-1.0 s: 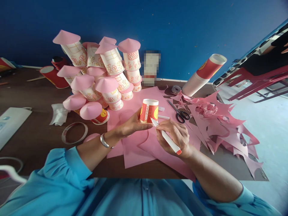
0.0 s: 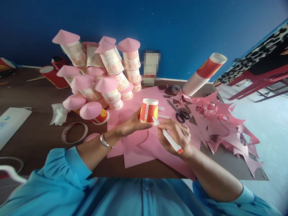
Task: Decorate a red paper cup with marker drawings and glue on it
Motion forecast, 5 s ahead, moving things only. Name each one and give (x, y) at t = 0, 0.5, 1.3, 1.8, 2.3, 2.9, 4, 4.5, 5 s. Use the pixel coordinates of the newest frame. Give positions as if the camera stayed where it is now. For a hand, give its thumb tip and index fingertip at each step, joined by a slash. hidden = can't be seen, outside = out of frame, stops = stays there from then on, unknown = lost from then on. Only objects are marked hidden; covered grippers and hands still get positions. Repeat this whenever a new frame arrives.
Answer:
white marker with red end: (168, 136) (169, 136) (167, 141) (166, 139) (166, 139) (165, 138) (168, 137) (168, 136) (176, 130)
left hand: (155, 127)/(160, 109) (155, 126)/(159, 108) (153, 126)/(159, 109) (154, 127)/(161, 108) (155, 127)/(161, 108) (154, 127)/(160, 109) (154, 125)/(157, 111) (155, 125)/(160, 108) (153, 122)/(153, 112)
right hand: (159, 127)/(157, 130) (161, 126)/(158, 130) (158, 130)/(156, 134) (158, 128)/(156, 132) (158, 127)/(156, 133) (158, 128)/(155, 133) (160, 126)/(157, 132) (160, 125)/(158, 130) (164, 124)/(164, 118)

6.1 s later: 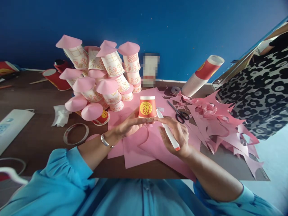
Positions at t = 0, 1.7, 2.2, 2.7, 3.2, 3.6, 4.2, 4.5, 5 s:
red paper cup with yellow emblem: (147, 109) (148, 111) (148, 111) (149, 112) (148, 114) (149, 114) (148, 114) (150, 115) (151, 115)
white marker with red end: (168, 131) (169, 136) (171, 138) (170, 136) (169, 138) (167, 139) (167, 140) stops
left hand: (150, 120)/(154, 114) (157, 125)/(147, 108) (154, 127)/(156, 111) (147, 116)/(156, 110) (151, 121)/(155, 111) (152, 119)/(156, 112) (155, 125)/(155, 109) (156, 127)/(156, 110) (156, 127)/(155, 110)
right hand: (159, 126)/(156, 120) (160, 127)/(157, 125) (160, 129)/(159, 125) (160, 130)/(159, 124) (159, 130)/(158, 128) (158, 129)/(155, 129) (157, 130)/(154, 130) (158, 129)/(154, 131) (158, 130)/(155, 133)

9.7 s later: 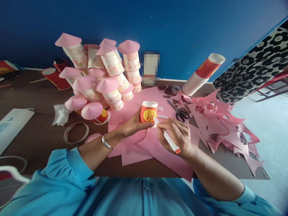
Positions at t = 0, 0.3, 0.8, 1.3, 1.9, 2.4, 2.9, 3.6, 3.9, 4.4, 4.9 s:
red paper cup with yellow emblem: (149, 114) (149, 114) (148, 111) (149, 111) (150, 111) (150, 112) (149, 109) (146, 110) (148, 108) (148, 110) (149, 111)
white marker with red end: (168, 137) (168, 137) (175, 123) (175, 126) (166, 139) (165, 137) (174, 127) (165, 123) (164, 125) (171, 137) (169, 138)
left hand: (157, 124)/(158, 109) (157, 124)/(158, 109) (152, 124)/(153, 110) (152, 120)/(151, 108) (153, 122)/(149, 110) (153, 123)/(149, 111) (149, 118)/(147, 108) (151, 120)/(153, 105) (145, 111)/(152, 104) (151, 119)/(155, 108) (151, 122)/(156, 112)
right hand: (160, 125)/(157, 130) (160, 125)/(157, 130) (167, 119)/(164, 112) (165, 123)/(162, 112) (159, 129)/(155, 131) (158, 127)/(154, 129) (165, 124)/(162, 117) (158, 121)/(154, 112) (158, 123)/(153, 115) (160, 128)/(157, 118) (159, 128)/(157, 129)

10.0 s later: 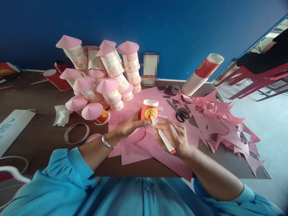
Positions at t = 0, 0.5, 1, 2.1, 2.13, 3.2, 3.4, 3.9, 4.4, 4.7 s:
white marker with red end: (163, 136) (163, 136) (164, 136) (166, 135) (166, 135) (170, 118) (167, 118) (171, 123) (171, 136) (168, 136)
left hand: (153, 123)/(156, 110) (152, 124)/(155, 112) (152, 122)/(154, 115) (153, 122)/(156, 115) (153, 122)/(156, 115) (144, 115)/(151, 103) (147, 119)/(153, 106) (152, 121)/(152, 109) (157, 125)/(152, 109) (157, 126)/(152, 110)
right hand: (157, 127)/(154, 131) (157, 127)/(154, 131) (158, 127)/(155, 131) (160, 124)/(155, 127) (160, 124)/(155, 127) (156, 120)/(159, 109) (153, 121)/(155, 109) (162, 120)/(158, 109) (161, 129)/(160, 121) (160, 127)/(158, 124)

